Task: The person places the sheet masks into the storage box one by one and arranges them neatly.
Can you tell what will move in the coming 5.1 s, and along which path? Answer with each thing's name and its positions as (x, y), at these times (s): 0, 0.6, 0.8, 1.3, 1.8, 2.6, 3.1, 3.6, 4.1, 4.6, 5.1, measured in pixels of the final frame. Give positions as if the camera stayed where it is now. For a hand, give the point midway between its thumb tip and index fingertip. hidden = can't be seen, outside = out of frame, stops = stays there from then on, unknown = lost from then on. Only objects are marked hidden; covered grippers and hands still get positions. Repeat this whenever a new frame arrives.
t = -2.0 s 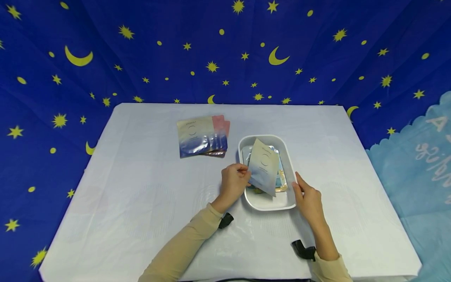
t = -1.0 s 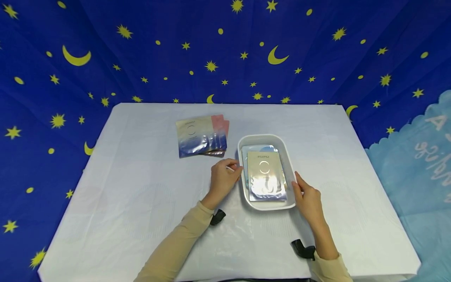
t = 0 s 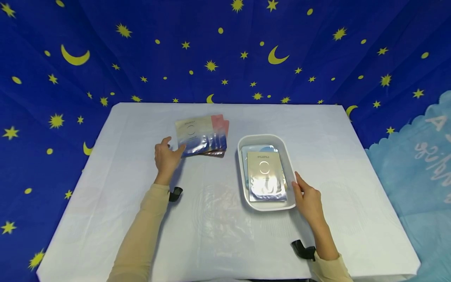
cream and blue sheet mask: (192, 138) (192, 138) (192, 138) (192, 136) (192, 136) (196, 132) (205, 124) (233, 131) (255, 153) (260, 162) (261, 163)
left hand: (175, 141) (176, 145) (177, 146) (179, 148) (179, 150) (179, 146) (188, 143) (212, 150) (236, 166) (246, 172) (249, 174)

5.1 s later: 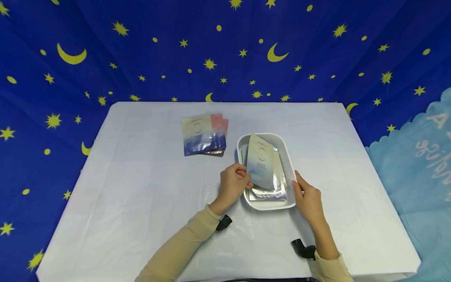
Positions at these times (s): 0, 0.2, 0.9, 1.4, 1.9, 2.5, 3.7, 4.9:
cream and blue sheet mask: (261, 162) (261, 162) (266, 171) stops
left hand: (249, 173) (248, 174) (242, 171) (215, 155) (178, 135) (180, 140) (187, 150) (183, 146)

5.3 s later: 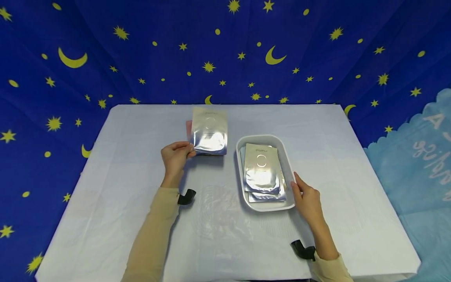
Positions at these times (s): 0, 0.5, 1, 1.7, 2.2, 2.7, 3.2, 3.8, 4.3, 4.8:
cream and blue sheet mask: (209, 130) (240, 140) (259, 155) (263, 167) (264, 168) (266, 171) stops
pink and blue sheet mask: (190, 129) (190, 129) (190, 129) (190, 129) (190, 129) (190, 129) (190, 129) (190, 129) (190, 129) (204, 137)
left hand: (190, 145) (216, 155) (235, 167) (245, 174) (248, 178) (244, 176) (234, 170) (187, 138) (185, 143) (190, 147)

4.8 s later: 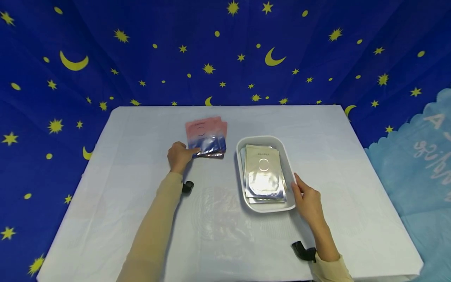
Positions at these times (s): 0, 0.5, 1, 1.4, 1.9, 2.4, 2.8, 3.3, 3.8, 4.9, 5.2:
pink and blue sheet mask: (202, 138) (201, 138) (202, 138) (200, 136) (206, 123) (235, 132) (252, 149) (259, 161) (263, 166) (267, 171) (267, 171)
left hand: (191, 149) (191, 151) (188, 151) (185, 150) (192, 141) (217, 150) (235, 165) (245, 173) (250, 177) (230, 163) (211, 153)

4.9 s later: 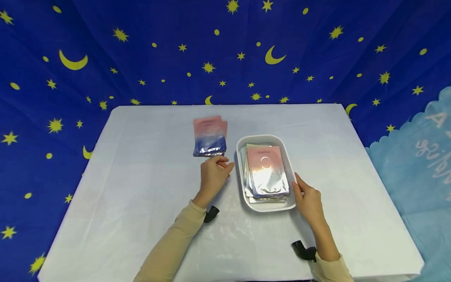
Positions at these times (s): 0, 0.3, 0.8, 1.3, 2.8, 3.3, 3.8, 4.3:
pink and blue sheet mask: (208, 136) (208, 136) (208, 136) (208, 136) (205, 138) (207, 138) (205, 131) (217, 125)
left hand: (230, 163) (211, 153) (189, 140) (198, 148) (195, 151) (192, 150) (189, 145) (199, 142)

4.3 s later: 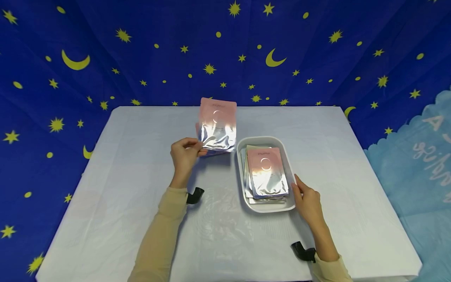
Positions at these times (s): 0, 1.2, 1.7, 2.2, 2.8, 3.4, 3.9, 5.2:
pink and blue sheet mask: (218, 125) (258, 157) (262, 162) (265, 169) stops
left hand: (200, 142) (243, 170) (248, 174) (249, 176) (239, 169) (207, 149) (201, 150) (198, 153)

